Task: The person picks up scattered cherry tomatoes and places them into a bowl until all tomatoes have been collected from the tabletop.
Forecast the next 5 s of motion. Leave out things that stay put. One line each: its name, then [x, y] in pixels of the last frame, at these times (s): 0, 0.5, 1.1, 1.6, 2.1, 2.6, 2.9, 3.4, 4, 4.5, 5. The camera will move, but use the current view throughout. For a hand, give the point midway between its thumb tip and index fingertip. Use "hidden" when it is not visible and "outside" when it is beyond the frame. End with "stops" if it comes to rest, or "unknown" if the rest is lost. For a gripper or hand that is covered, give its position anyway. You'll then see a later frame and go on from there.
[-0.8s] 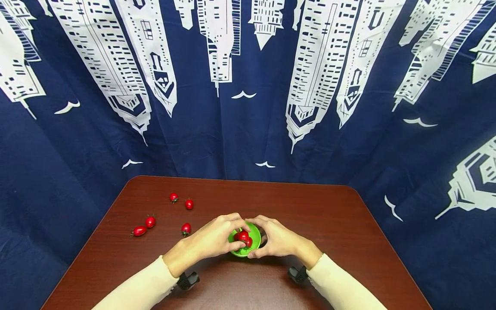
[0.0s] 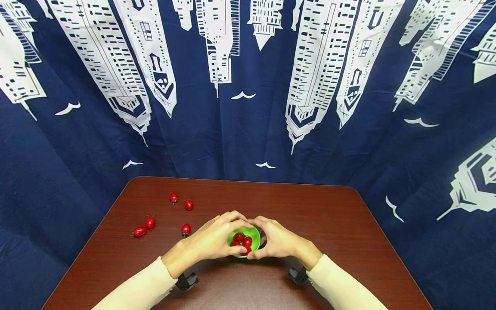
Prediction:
red cherry tomato: [186, 229] [186, 229] [186, 229] [186, 229] [186, 229] [186, 230] [187, 231] [188, 231] [191, 229] [198, 227] [207, 226]
left hand: [254, 239] [244, 235] [213, 226] [202, 228] [198, 230] [197, 233] [196, 233] [198, 233] [201, 231] [207, 229] [216, 227]

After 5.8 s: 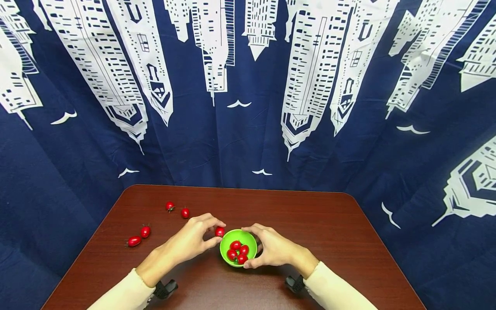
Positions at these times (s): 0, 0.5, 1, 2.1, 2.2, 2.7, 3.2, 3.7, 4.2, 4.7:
red cherry tomato: [220, 232] [229, 234] [228, 244] stops
left hand: [228, 234] [237, 235] [238, 234] [226, 225] [225, 224] [214, 217] [204, 213] [198, 214] [194, 217] [195, 217]

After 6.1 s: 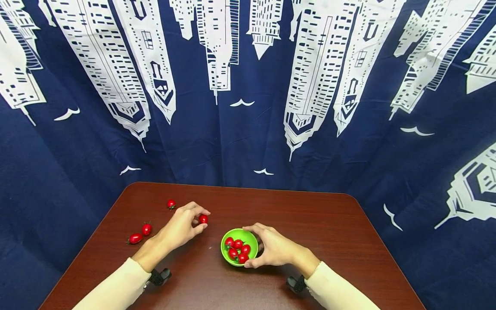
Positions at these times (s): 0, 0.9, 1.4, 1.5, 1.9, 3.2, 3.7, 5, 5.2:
red cherry tomato: [203, 220] [233, 230] [237, 231] [237, 231] [237, 237] stops
left hand: [213, 220] [241, 231] [247, 233] [246, 232] [249, 233] [220, 219] [208, 214] [186, 206] [184, 205]

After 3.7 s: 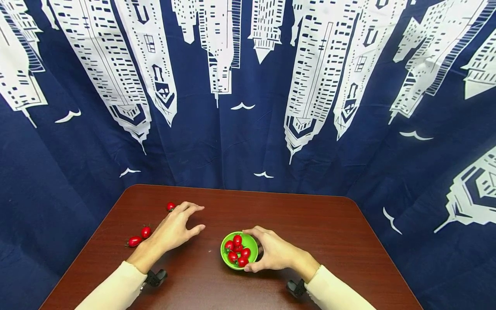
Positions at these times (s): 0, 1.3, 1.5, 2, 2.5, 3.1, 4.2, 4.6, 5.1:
red cherry tomato: [171, 207] [171, 207] [171, 207] [171, 207] [169, 208] [171, 209] [176, 213] [184, 212] [196, 214]
left hand: [209, 217] [186, 208] [184, 207] [183, 206] [182, 209] [181, 210] [187, 212] [195, 212] [206, 215]

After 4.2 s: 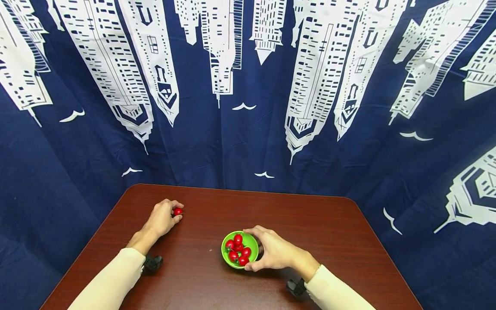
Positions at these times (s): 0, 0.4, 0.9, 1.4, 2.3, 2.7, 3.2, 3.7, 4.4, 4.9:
red cherry tomato: [177, 212] [186, 211] [198, 213] [212, 221] [235, 233] [241, 237] [244, 236] [251, 251] stops
left hand: [188, 212] [196, 212] [207, 215] [221, 221] [244, 234] [252, 239] [254, 238] [252, 239] [239, 235] [217, 228]

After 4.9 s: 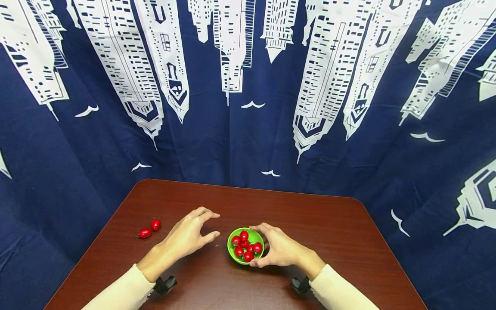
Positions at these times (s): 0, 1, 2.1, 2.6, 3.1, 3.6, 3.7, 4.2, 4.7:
red cherry tomato: [156, 225] hidden [156, 224] [156, 223] [159, 222] [168, 218] [171, 218] [187, 222] [206, 223]
left hand: [224, 225] [183, 222] [168, 223] [167, 224] [168, 223] [178, 220] [181, 220] [198, 223] [217, 225]

